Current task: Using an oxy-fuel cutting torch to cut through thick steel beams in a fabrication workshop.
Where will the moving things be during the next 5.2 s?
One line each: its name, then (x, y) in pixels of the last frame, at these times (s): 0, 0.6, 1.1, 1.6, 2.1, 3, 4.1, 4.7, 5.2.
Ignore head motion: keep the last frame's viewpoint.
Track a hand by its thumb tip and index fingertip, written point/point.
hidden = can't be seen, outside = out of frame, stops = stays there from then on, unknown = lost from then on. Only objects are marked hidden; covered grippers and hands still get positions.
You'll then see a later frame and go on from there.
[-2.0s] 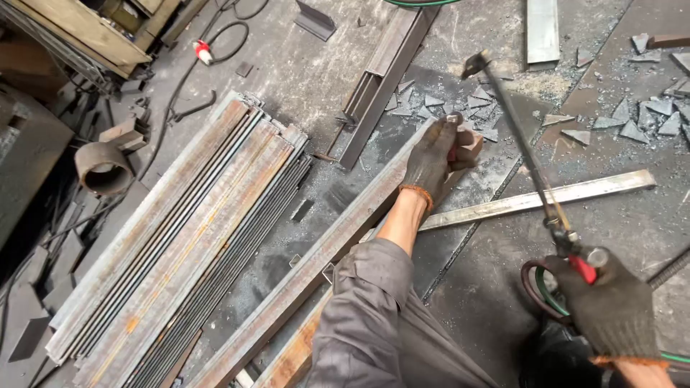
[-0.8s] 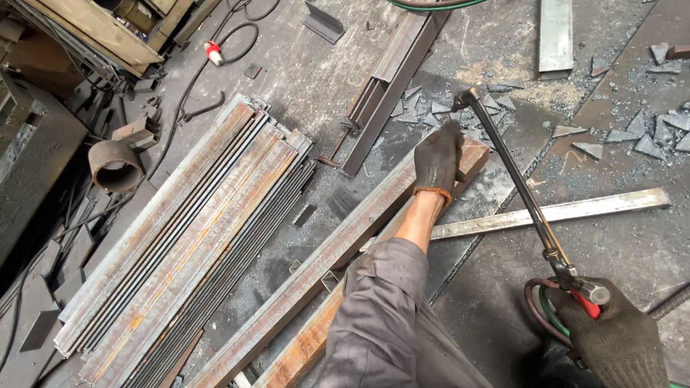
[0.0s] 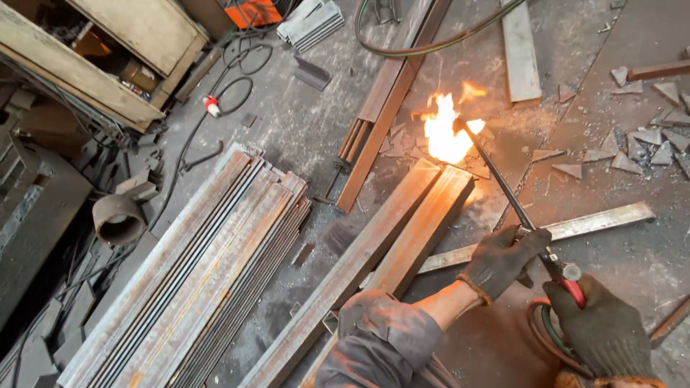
oxy-fuel cutting torch with red handle: (542, 250) (543, 244) (553, 235) (561, 229) (563, 229) (577, 230) (573, 230) (580, 226) (536, 239)
left hand: (546, 234)/(540, 250) (543, 244)/(539, 268) (583, 344)/(578, 349) (596, 353)/(570, 338) (602, 352)/(575, 346) (603, 375)/(593, 349) (605, 358)/(595, 344) (592, 274)/(574, 237) (585, 293)/(567, 255)
right hand: (549, 289)/(564, 287) (552, 283)/(572, 288) (559, 277)/(583, 279) (566, 269)/(590, 276) (567, 270)/(586, 272) (576, 270)/(603, 281) (575, 271)/(594, 275) (575, 282)/(575, 278) (575, 288)/(572, 267)

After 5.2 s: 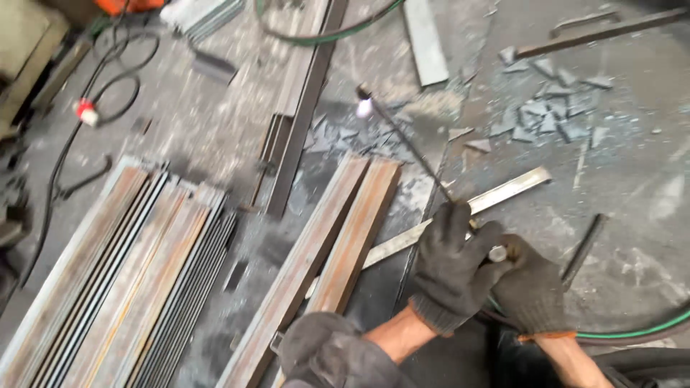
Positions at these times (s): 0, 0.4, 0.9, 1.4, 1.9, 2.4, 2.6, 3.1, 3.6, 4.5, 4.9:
oxy-fuel cutting torch with red handle: (464, 218) (450, 230) (450, 230) (402, 213) (398, 225) (408, 225) (425, 226) (433, 221) (430, 220) stops
left hand: (512, 266)/(492, 232) (504, 268)/(490, 237) (506, 279)/(495, 255) (453, 241)/(445, 234) (430, 252)/(421, 236) (436, 242)/(421, 222) (448, 243)/(438, 230) (451, 246)/(448, 232) (443, 245)/(442, 235) stops
right hand: (504, 255)/(499, 236) (486, 260)/(478, 247) (477, 266)/(478, 247) (469, 290)/(483, 249) (419, 342)/(423, 330) (417, 336)/(419, 334) (434, 329)/(443, 337) (429, 319)/(437, 328) (428, 320)/(438, 325) (421, 317)/(432, 320) (422, 316)/(434, 325)

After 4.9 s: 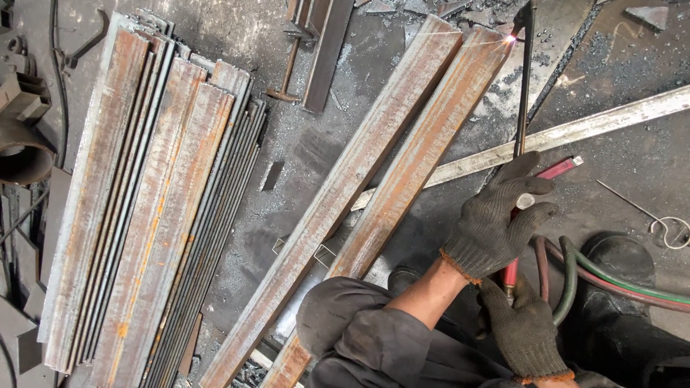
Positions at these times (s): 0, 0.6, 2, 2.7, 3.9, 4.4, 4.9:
left hand: (551, 212)/(544, 192) (548, 212)/(544, 189) (549, 204)/(553, 181) (543, 209)/(545, 189) (535, 208)/(542, 192) (543, 213)/(545, 190) (543, 213)/(538, 193)

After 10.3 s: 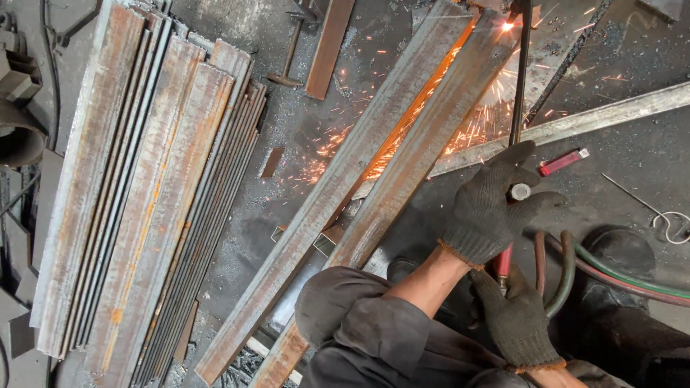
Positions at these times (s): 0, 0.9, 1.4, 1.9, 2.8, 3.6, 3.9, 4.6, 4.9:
oxy-fuel cutting torch with red handle: (514, 141) (511, 140) (510, 141) (509, 141) (504, 144) stops
left hand: (553, 205)/(530, 183) (545, 201)/(528, 180) (545, 201)/(527, 178) (544, 202)/(526, 182) (546, 206)/(521, 184) (542, 204)/(518, 183) (545, 204)/(519, 187) (541, 201)/(516, 183) (540, 202)/(514, 182)
right hand: (477, 273)/(484, 284) (474, 271)/(479, 275) (472, 271)/(479, 278) (472, 269)/(479, 277) (469, 271)/(476, 278) (471, 274)/(478, 276) (472, 276)/(478, 272) (471, 274)/(477, 276) (469, 271)/(476, 278)

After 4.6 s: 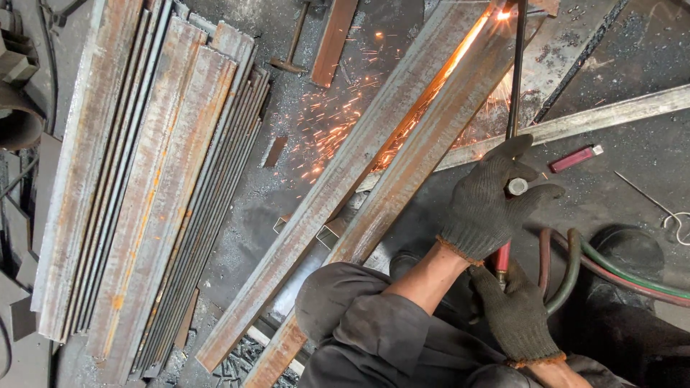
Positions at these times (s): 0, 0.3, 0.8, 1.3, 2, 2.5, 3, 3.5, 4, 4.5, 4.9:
oxy-fuel cutting torch with red handle: (511, 136) (510, 137) (508, 136) (508, 136) (508, 136) (507, 136) (505, 137) (505, 136) (505, 136) (505, 134) (534, 135)
left hand: (552, 197)/(527, 178) (551, 198)/(525, 177) (547, 197)/(525, 176) (546, 196)/(527, 179) (550, 199)/(526, 180) (550, 198)/(523, 178) (543, 197)/(525, 175) (547, 197)/(527, 174) (544, 195)/(525, 173) (546, 194)/(522, 172) (558, 200)/(560, 180)

